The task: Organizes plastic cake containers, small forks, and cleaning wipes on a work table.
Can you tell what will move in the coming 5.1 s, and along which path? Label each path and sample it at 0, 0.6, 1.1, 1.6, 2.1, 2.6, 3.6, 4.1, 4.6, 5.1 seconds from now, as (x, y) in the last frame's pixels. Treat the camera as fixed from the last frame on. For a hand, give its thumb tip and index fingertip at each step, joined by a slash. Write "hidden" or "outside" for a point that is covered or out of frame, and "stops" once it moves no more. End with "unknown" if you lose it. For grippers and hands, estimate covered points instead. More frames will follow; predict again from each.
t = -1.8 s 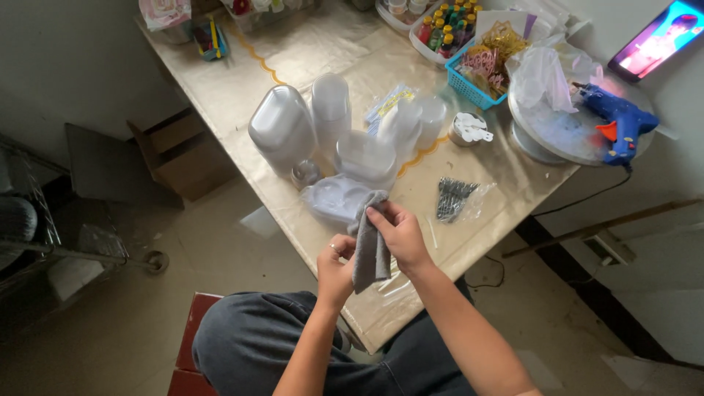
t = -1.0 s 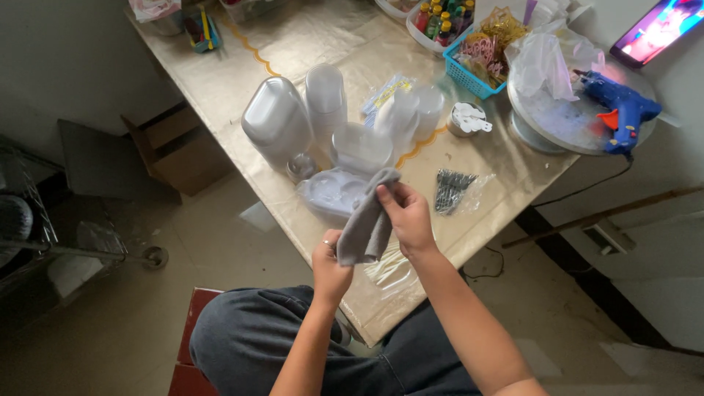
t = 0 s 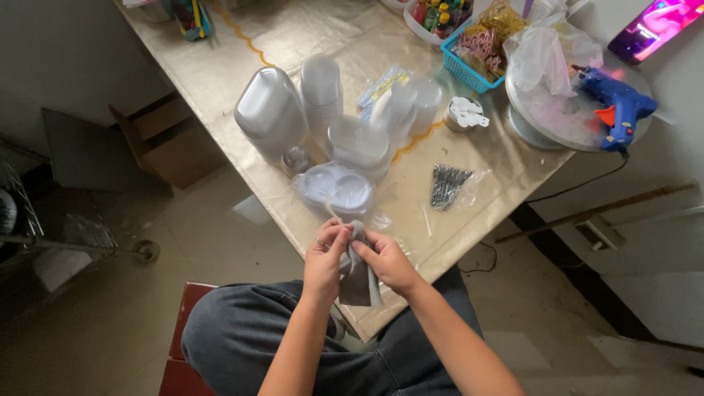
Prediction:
gray cleaning cloth: (359, 267) (380, 260) (440, 260) (438, 261) (439, 269) (430, 259) (397, 263) (395, 265) (390, 243) (384, 241)
small white plastic fork: (334, 213) (364, 216) (437, 214) (430, 220) stops
pair of small white plastic forks: hidden hidden hidden hidden hidden hidden (397, 242) (397, 241) (362, 232) (353, 234)
left hand: (343, 232)/(348, 230) (372, 241)/(372, 238) (374, 240)/(368, 231) (376, 264)/(383, 255) (377, 257)/(382, 252) (378, 255)/(383, 249) (387, 247)/(390, 240) (388, 247)/(389, 240) (372, 238)/(371, 228) (361, 231)/(368, 224)
right hand: (356, 245)/(345, 237) (381, 254)/(374, 243) (442, 233)/(453, 234) (438, 236)/(454, 235) (442, 251)/(451, 251) (432, 245)/(435, 239) (404, 253)/(400, 244) (398, 253)/(392, 240) (381, 237)/(385, 226) (381, 231)/(383, 220)

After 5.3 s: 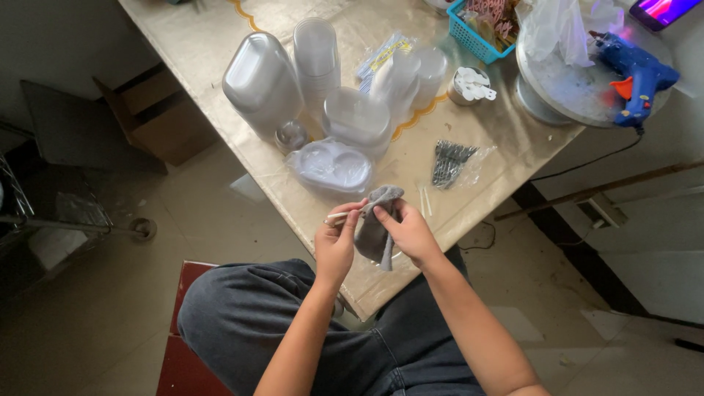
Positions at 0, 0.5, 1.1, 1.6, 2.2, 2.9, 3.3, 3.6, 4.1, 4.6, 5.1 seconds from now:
gray cleaning cloth: (377, 224) (383, 225) (385, 203) (407, 188) (389, 195) (433, 172) (384, 211) (386, 203) (381, 202) (382, 210) (390, 207)
pair of small white plastic forks: (348, 215) (353, 216) (363, 204) (362, 194) (368, 206) (371, 199) (372, 200) (375, 197) (369, 190) (369, 192) (378, 192)
left hand: (356, 213)/(363, 204) (363, 214)/(367, 207) (358, 214)/(355, 209) (352, 212)/(352, 211) (364, 217)/(370, 217) (364, 220)/(372, 223) (368, 221)/(378, 230) (366, 219)/(375, 228) (358, 213)/(369, 221) (360, 214)/(369, 217) (372, 223)/(371, 208)
right hand: (378, 208)/(375, 203) (381, 208)/(375, 205) (382, 194)/(376, 190) (406, 178)/(404, 171) (386, 186)/(386, 176) (426, 164)/(429, 156) (386, 196)/(376, 197) (384, 181)/(375, 179) (374, 183)/(368, 184) (376, 202)/(372, 201) (378, 196)/(375, 200)

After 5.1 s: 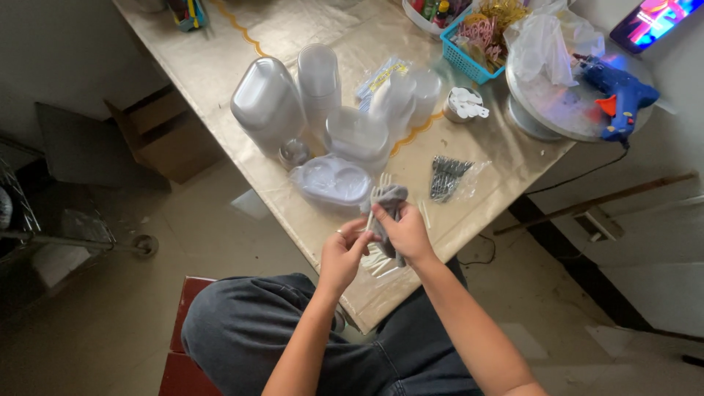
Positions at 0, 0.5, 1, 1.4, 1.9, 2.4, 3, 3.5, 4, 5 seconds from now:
gray cleaning cloth: (387, 218) (375, 230) (369, 240) (371, 238) (374, 232) (437, 223) (451, 235) (440, 242) (443, 269) (437, 262)
pair of small white plastic forks: (375, 204) (353, 213) (350, 222) (340, 223) (342, 225) (420, 197) (437, 201) (426, 210) (425, 229) (424, 223)
left hand: (369, 233)/(369, 219) (361, 225)/(347, 205) (354, 228)/(360, 221) (333, 215)/(341, 210) (334, 214)/(340, 211) (351, 220)/(345, 207) (356, 224)/(355, 216) (358, 227)/(358, 219) (357, 229)/(358, 221) (362, 230)/(364, 222)
right hand: (375, 207)/(372, 211) (365, 226)/(362, 231) (359, 246)/(352, 249) (362, 249)/(361, 252) (363, 241)/(366, 244) (431, 212)/(427, 217) (451, 215)/(446, 223) (437, 222)/(431, 234) (443, 229)/(439, 253) (436, 233)/(432, 236)

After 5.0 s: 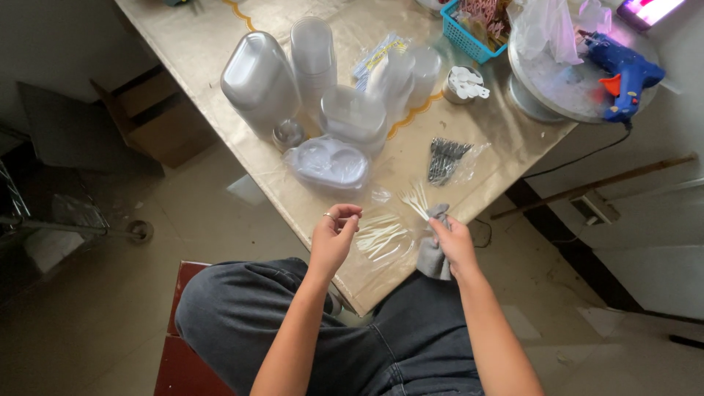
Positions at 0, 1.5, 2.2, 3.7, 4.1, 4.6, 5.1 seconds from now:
gray cleaning cloth: (433, 247) (383, 232) (326, 227) (335, 239) (334, 237) (332, 238) (337, 231)
pair of small white plastic forks: (419, 208) (446, 222) (433, 232) (424, 198) (425, 194) (418, 187) (418, 187)
left hand: (356, 218)/(358, 210) (368, 226)/(367, 218) (313, 208)/(305, 190) (322, 211)/(321, 201) stops
right hand: (431, 218)/(427, 221) (380, 236)/(378, 225) (425, 219)/(425, 206) (420, 195)/(425, 195) (417, 193)/(424, 185) unknown

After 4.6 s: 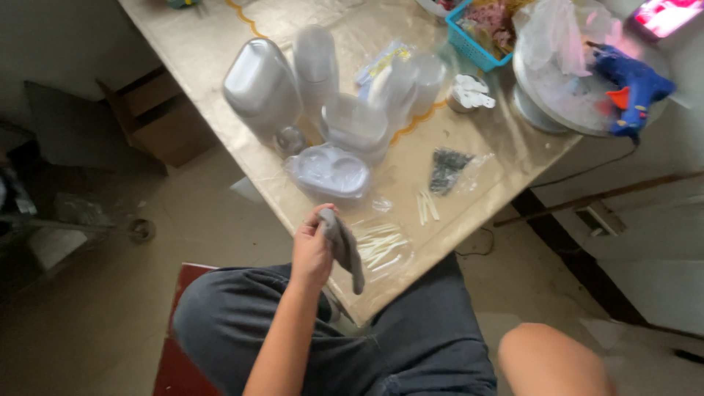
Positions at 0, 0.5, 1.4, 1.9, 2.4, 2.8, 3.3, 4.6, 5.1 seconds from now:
gray cleaning cloth: (343, 245) (349, 239) (377, 250) (377, 241) (390, 229) (387, 228) (383, 235) stops
left hand: (331, 218)/(335, 208) (335, 215)/(337, 206) (381, 251)/(375, 250) (372, 249)/(364, 253) (392, 246)/(382, 240) (389, 235)/(387, 238) (389, 237)/(392, 233) (386, 242)/(388, 244) (386, 240)/(389, 241)

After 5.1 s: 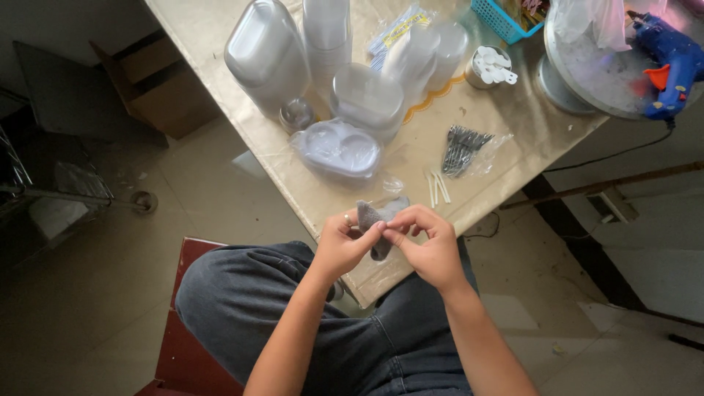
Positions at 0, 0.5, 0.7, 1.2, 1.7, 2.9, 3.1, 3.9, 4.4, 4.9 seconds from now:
gray cleaning cloth: (380, 224) (377, 225) (378, 224) (379, 224) (381, 223) (362, 222) (355, 215) (354, 203) stops
left hand: (382, 226)/(385, 227) (382, 226)/(385, 230) (383, 224)/(384, 223) (384, 229)/(387, 222) (382, 225)/(387, 222) (355, 211)/(363, 209) (350, 207)/(358, 206) (357, 201)/(362, 199) (353, 198)/(357, 197) (350, 198)/(356, 195)
right hand: (387, 233)/(393, 226) (385, 234)/(392, 228) (384, 232)/(391, 229) (389, 232)/(395, 226) (385, 228)/(394, 224) (370, 218)/(370, 216) (361, 216)/(363, 216) (367, 208)/(368, 201) stops

